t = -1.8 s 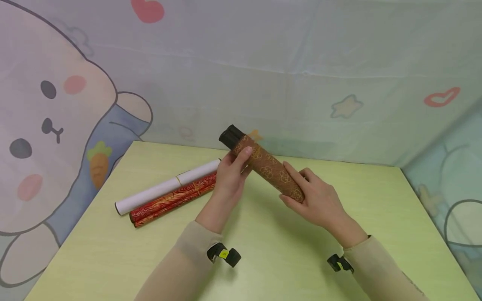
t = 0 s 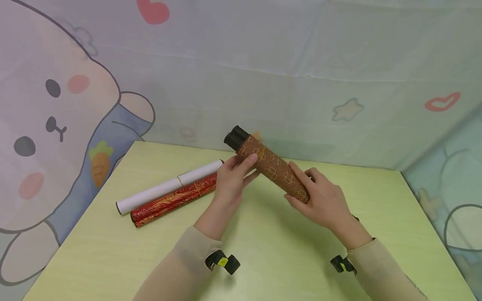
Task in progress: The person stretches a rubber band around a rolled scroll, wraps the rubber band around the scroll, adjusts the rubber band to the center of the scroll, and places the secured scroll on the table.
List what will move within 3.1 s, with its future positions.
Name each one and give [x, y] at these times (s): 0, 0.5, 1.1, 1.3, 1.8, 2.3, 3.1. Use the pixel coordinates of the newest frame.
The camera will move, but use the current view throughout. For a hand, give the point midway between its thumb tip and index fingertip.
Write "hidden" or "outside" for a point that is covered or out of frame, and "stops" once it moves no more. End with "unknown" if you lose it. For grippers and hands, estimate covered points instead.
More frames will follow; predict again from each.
brown patterned scroll with black ends: [288, 178] [291, 176] [289, 175] [289, 175] [287, 175] [283, 174] [276, 170]
left hand: [252, 154] [253, 159] [253, 153] [259, 157] [258, 158] [251, 155] [240, 146]

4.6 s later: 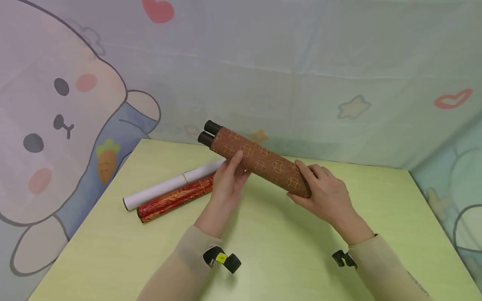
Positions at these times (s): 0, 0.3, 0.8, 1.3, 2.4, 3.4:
brown patterned scroll with black ends: [270, 167] [270, 163] [267, 166] [268, 167] [268, 165] [293, 180]
left hand: [239, 152] [252, 156] [237, 147] [253, 156] [255, 155] [266, 189]
right hand: [288, 178] [288, 176] [286, 178] [286, 178] [287, 176] [311, 188]

